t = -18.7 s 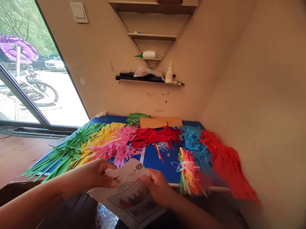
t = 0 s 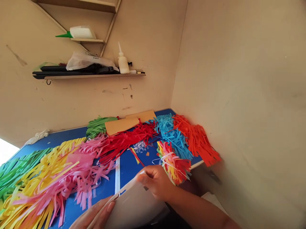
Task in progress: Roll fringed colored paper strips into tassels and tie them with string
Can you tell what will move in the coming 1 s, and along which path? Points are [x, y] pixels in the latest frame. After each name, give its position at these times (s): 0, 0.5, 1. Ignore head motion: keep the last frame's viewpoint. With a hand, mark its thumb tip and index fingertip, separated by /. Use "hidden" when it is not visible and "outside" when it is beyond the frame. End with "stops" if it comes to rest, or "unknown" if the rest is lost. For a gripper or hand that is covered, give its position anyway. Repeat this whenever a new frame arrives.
white printed paper sheet: [134, 207] [136, 210] [137, 221]
right hand: [136, 178]/[142, 186] [137, 188]/[146, 199] [133, 203]/[138, 215]

